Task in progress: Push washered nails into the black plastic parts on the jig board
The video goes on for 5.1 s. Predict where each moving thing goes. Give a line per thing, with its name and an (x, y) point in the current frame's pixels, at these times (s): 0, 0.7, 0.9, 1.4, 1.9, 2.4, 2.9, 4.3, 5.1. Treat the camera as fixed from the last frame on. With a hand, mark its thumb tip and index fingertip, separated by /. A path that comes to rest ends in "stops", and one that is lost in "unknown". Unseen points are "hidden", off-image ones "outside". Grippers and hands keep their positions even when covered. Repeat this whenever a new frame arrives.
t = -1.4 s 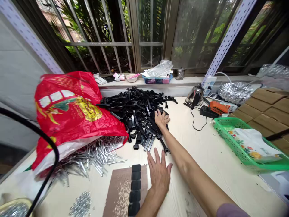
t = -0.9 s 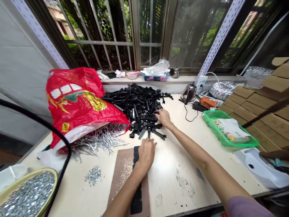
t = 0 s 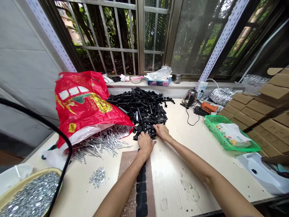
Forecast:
bunch of black plastic parts: (148, 132) (144, 136) (138, 137) (143, 152) (107, 168) (111, 166) (109, 168) (115, 163) (113, 158)
left hand: (154, 140)/(147, 136) (153, 140)/(153, 137) (147, 143)/(144, 141) (140, 164)/(139, 155) (101, 177)/(102, 171) (106, 176)/(107, 170) (105, 179)/(105, 174) (109, 172)/(108, 170) (110, 168)/(109, 165)
right hand: (154, 125)/(155, 130) (151, 144)/(147, 136) (155, 133)/(155, 129) (145, 148)/(143, 148) (121, 143)/(121, 145) (100, 153)/(104, 137) (122, 149)/(124, 150) (127, 141)/(127, 142) (103, 151)/(101, 147)

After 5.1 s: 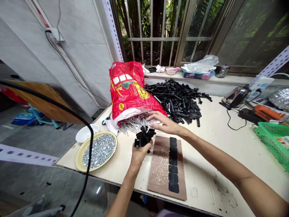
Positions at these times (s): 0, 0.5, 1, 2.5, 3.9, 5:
bunch of black plastic parts: (144, 137) (143, 137) (150, 137) (150, 135) (155, 126) (154, 122)
left hand: (152, 141)/(150, 139) (150, 141)/(148, 140) (154, 143)/(152, 142) (155, 143)/(152, 143) (161, 132)/(159, 128) (165, 126)/(162, 127)
right hand: (152, 126)/(148, 122) (157, 124)/(156, 124) (151, 125)/(149, 120) (149, 125)/(145, 118) (159, 124)/(155, 122) (177, 121)/(172, 116)

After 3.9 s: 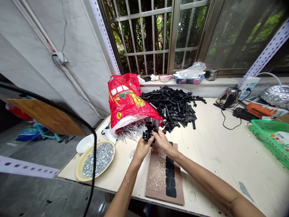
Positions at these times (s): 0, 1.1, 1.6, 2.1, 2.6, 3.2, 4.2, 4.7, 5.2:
bunch of black plastic parts: (149, 132) (148, 129) (166, 122) (174, 131) (175, 128) (173, 129) stops
black plastic part with nail: hidden hidden hidden hidden hidden (171, 146) (167, 156) (161, 151) (168, 153)
left hand: (154, 137)/(153, 133) (157, 131)/(156, 132) (173, 124)/(172, 122) (171, 134)/(175, 126) (169, 130)/(171, 124) (170, 146)/(170, 140) (144, 157)/(144, 160) (142, 151)/(144, 151) (148, 151)/(148, 150)
right hand: (153, 130)/(150, 128) (170, 125)/(166, 120) (174, 116)/(173, 121) (181, 122)/(176, 128) (181, 121)/(179, 120) (171, 150)/(165, 143) (160, 157)/(152, 154) (152, 153)/(147, 150) (156, 152)/(154, 151)

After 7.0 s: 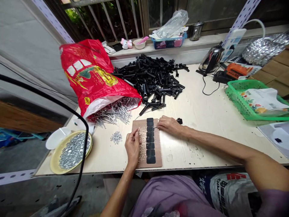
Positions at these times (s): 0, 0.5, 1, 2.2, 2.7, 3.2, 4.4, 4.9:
black plastic part with nail: (171, 124) (167, 136) (187, 126) (190, 128) stops
black plastic part with nail: hidden hidden hidden (118, 140) (127, 138) (135, 137) hidden (175, 131)
left hand: (139, 134)/(139, 129) (139, 134)/(139, 130) (137, 135)/(138, 130) (116, 137)/(119, 136) (122, 137)/(123, 135) (127, 136)/(129, 137) unknown
right hand: (158, 134)/(159, 137) (156, 142)/(156, 145) (166, 126)/(166, 126) (127, 137)/(124, 135) (130, 136)/(130, 135) (135, 136)/(136, 136) unknown

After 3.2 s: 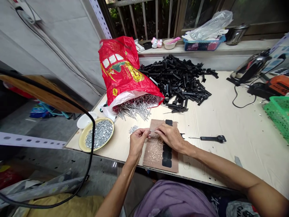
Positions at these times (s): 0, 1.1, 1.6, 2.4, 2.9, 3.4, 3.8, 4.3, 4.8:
black plastic part with nail: (169, 133) hidden (201, 139) (218, 149) stops
black plastic part with nail: hidden hidden hidden (167, 104) (155, 119) (157, 127) (157, 128) (165, 129) (169, 131)

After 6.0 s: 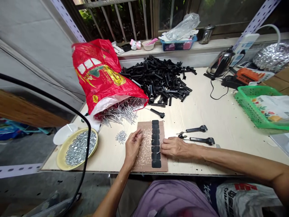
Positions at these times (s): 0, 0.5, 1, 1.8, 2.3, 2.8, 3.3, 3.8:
black plastic part with nail: (157, 113) (157, 113) (157, 113) (156, 111) (162, 117) (138, 136) (136, 137) (140, 135)
left hand: (142, 135)/(141, 129) (142, 134)/(141, 129) (142, 135)/(141, 130) (120, 143)/(121, 141) (123, 140)/(125, 142) (118, 136)/(120, 137) (117, 138)/(119, 136) (122, 137)/(123, 135)
right hand: (162, 142)/(162, 145) (160, 142)/(161, 146) (161, 150)/(160, 151) (149, 110)/(151, 110) (154, 116)/(150, 113) (128, 138)/(123, 137) (126, 138)/(125, 137) (129, 135)/(130, 135)

